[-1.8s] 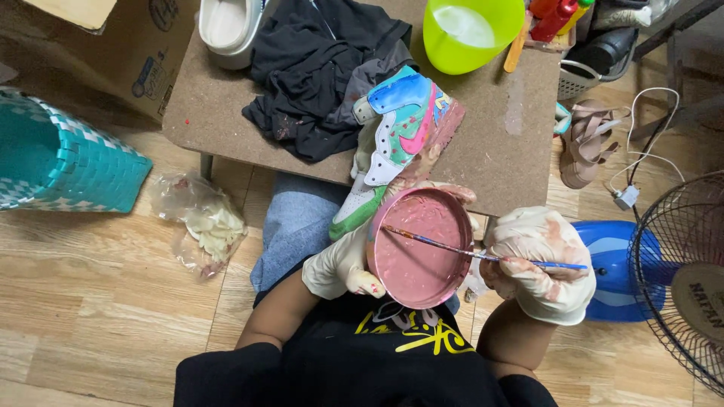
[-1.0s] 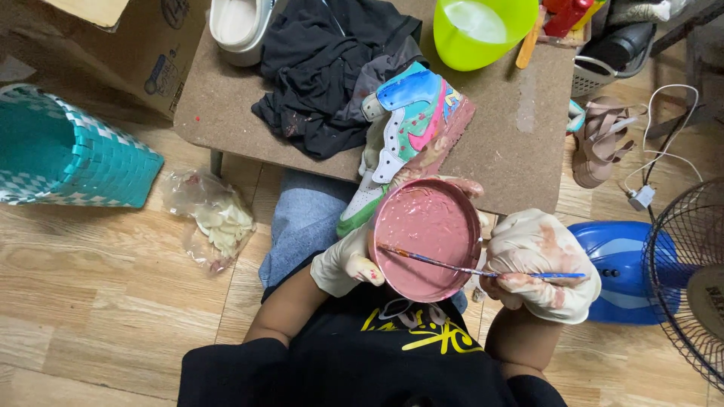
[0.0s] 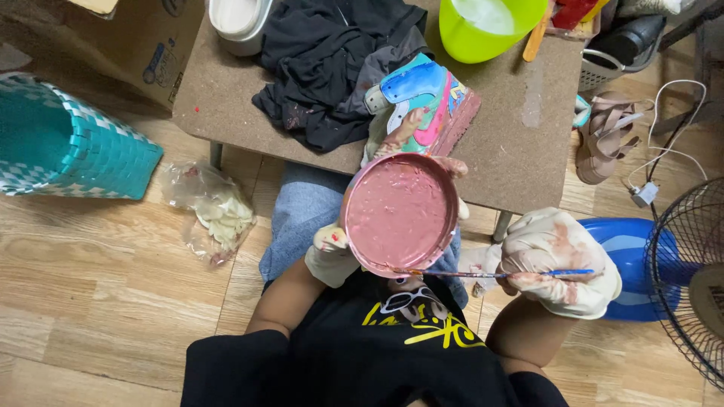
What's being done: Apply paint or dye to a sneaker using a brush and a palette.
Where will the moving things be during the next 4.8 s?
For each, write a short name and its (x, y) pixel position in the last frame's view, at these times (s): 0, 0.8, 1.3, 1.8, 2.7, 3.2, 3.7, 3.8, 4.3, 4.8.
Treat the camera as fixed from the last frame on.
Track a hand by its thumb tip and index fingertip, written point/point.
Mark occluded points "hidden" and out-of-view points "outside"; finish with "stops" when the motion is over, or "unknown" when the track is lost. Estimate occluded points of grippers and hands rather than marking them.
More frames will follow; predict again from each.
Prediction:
round dish of pink paint: (400, 215) (399, 188) (399, 185) (394, 182) (356, 164) (360, 163) (347, 155) (337, 163) (369, 173) (387, 180)
thin blue-handled paintbrush: (492, 275) (493, 258) (504, 252) (497, 242) (451, 219) (439, 227) (433, 221) (428, 210) (450, 185) (457, 191)
left hand: (376, 224)/(398, 185) (358, 189)/(373, 186) (347, 171)/(366, 178) (350, 147)/(369, 153) (295, 156)/(321, 161) (297, 154)/(323, 144) (278, 148)/(330, 120) (259, 145)/(354, 105) (309, 145)/(373, 128) (334, 152)/(358, 149)
right hand: (519, 290)/(523, 279) (506, 277)/(517, 274) (526, 276)/(538, 277) (503, 240)/(524, 263) (462, 226)/(464, 235) (440, 229)/(448, 245) (435, 214)/(434, 232) (431, 208)/(431, 226) (461, 188)/(448, 220) (472, 190)/(456, 225)

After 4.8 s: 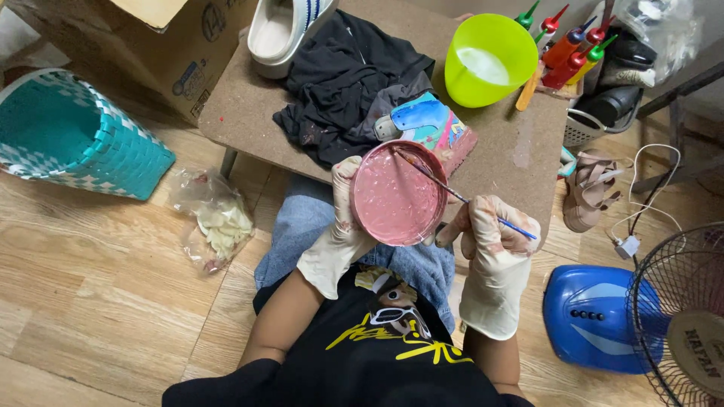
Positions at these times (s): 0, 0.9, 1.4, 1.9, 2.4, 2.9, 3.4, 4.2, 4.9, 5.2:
round dish of pink paint: (398, 192) (394, 194) (397, 187) (413, 176) (452, 163) (535, 143) (523, 183) (509, 192) stops
thin blue-handled paintbrush: (464, 200) (443, 246) (474, 207) (488, 180) (528, 172) (626, 191) (645, 199) (591, 198) (528, 202) (528, 199)
left hand: (353, 162)/(375, 162) (353, 154)/(391, 156) (359, 148)/(422, 145) (370, 142)/(431, 145) (413, 127)/(448, 126) (519, 103)/(534, 114) (537, 158)/(532, 168) (458, 128)/(441, 144) (387, 157)/(401, 163) (392, 165)/(399, 168)
right hand: (478, 199)/(461, 231) (460, 258)/(458, 269) (510, 196)/(508, 237) (531, 177)/(519, 214) (566, 170)/(555, 203) (681, 219)/(653, 243) (700, 228)/(679, 245) (644, 216)/(623, 237) (558, 203)/(544, 219) (546, 199)/(535, 212)

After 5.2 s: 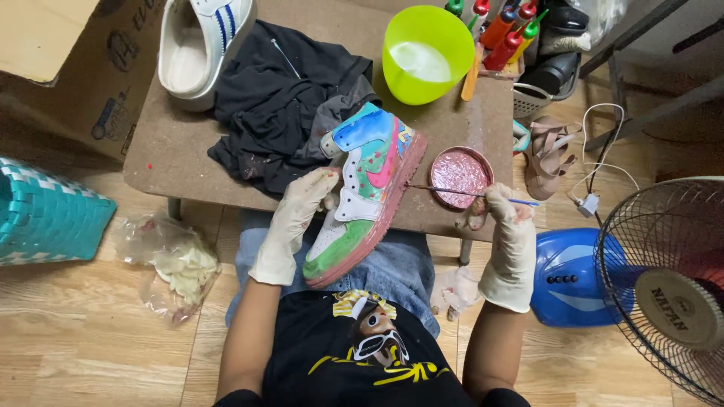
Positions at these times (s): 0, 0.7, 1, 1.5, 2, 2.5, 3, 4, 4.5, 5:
thin blue-handled paintbrush: (473, 194) (482, 190) (459, 192) (463, 208) (480, 191) (472, 186) (475, 194) (425, 204) (418, 216) (470, 207)
left hand: (333, 178)/(342, 179) (323, 176)/(336, 174) (316, 175)/(332, 172) (314, 176)/(330, 173) (308, 172)/(330, 172) (301, 171)/(326, 172) (299, 171)/(327, 173) (330, 177)/(333, 174) (329, 177)/(334, 175) (323, 177)/(334, 175)
right hand: (490, 192)/(482, 206) (487, 188)/(476, 197) (464, 201)/(460, 188) (477, 210)/(461, 218) (488, 190)/(471, 201) (490, 188)/(474, 201) (493, 190)/(479, 201) (421, 210)/(425, 199) (422, 221)/(422, 233) (482, 204)/(467, 235)

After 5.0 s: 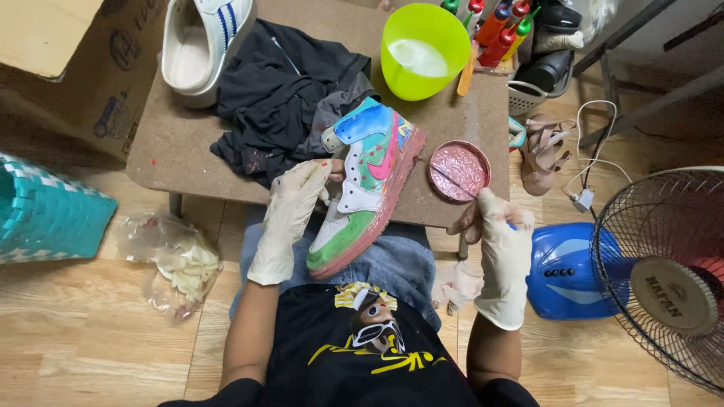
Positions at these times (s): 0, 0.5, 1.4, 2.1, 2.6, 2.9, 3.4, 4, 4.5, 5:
thin blue-handled paintbrush: (472, 194) (433, 190) (444, 187) (444, 212) (458, 187) (467, 184) (466, 202) (479, 199) (485, 186) (496, 179)
left hand: (327, 166)/(338, 166) (332, 170)/(335, 165) (317, 162)/(334, 160) (324, 167)/(333, 158) (333, 174)/(296, 113) (345, 190)/(278, 121) (333, 180)/(300, 133) (367, 187)/(353, 140) (342, 166)/(335, 165) (326, 156)/(326, 153)
right hand: (484, 192)/(469, 223) (441, 204)/(445, 233) (451, 203)/(458, 224) (449, 225)/(456, 244) (468, 203)/(462, 211) (475, 198)/(472, 208) (471, 204)/(461, 215) (490, 207)/(480, 216) (502, 196)/(493, 198) (508, 183)/(504, 193)

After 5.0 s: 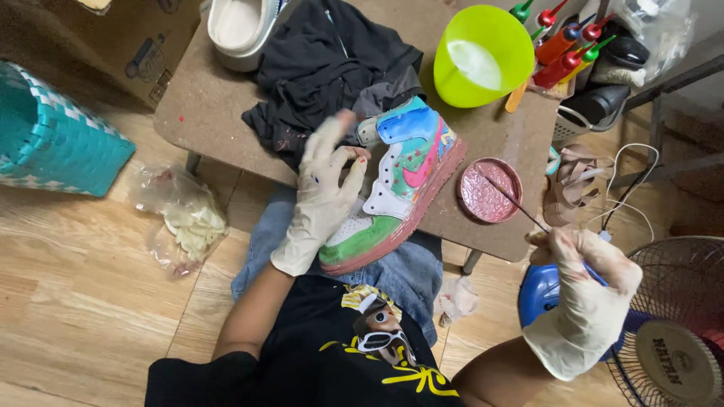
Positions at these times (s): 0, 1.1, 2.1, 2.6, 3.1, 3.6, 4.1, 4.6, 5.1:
thin blue-handled paintbrush: (541, 227) (515, 211) (545, 195) (529, 223) (535, 214) (519, 221) (525, 240) (523, 210) (521, 164)
multicolored high-top sneaker: (396, 187) (396, 187) (396, 187) (396, 187) (396, 187) (396, 187) (396, 187) (395, 208) (414, 194)
left hand: (362, 163)/(362, 159) (379, 194)/(385, 174) (371, 200)/(388, 177) (369, 220)/(390, 187) (369, 208)/(384, 203) (358, 185)/(388, 187) (349, 170)/(387, 176) (381, 149)/(372, 148) (399, 138)/(384, 136)
right hand: (553, 235)/(545, 243) (533, 208)/(501, 219) (558, 185)/(534, 191) (541, 213)/(518, 233) (539, 205)/(515, 215) (531, 218)/(510, 230) (520, 234)/(502, 246) (536, 207)/(516, 215) (539, 154)/(518, 176)

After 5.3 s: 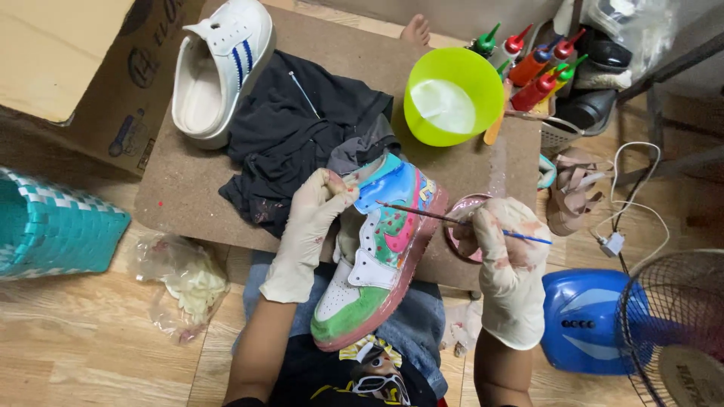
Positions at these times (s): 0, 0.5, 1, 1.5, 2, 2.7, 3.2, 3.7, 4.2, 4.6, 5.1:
thin blue-handled paintbrush: (463, 222) (468, 195) (480, 186) (475, 210) (453, 200) (494, 265) (480, 280) (474, 280) (506, 277) (431, 333) (436, 374)
left hand: (353, 195)/(338, 194) (359, 193)/(342, 189) (357, 196)/(341, 190) (356, 194)/(341, 189) (360, 198)/(344, 195) (334, 220)/(338, 224) (334, 261)/(338, 247) (324, 270)/(327, 261) (315, 267)/(312, 253) (298, 269)/(297, 255) (308, 255)/(310, 239)
right hand: (478, 212)/(464, 230) (473, 185)/(461, 206) (484, 175)/(470, 201) (485, 196)/(470, 218) (461, 188)/(449, 211) (504, 263)/(491, 271) (488, 283)/(482, 281) (478, 283)/(476, 293) (497, 264)/(493, 258) (423, 319)/(430, 306) (426, 368)/(423, 349)

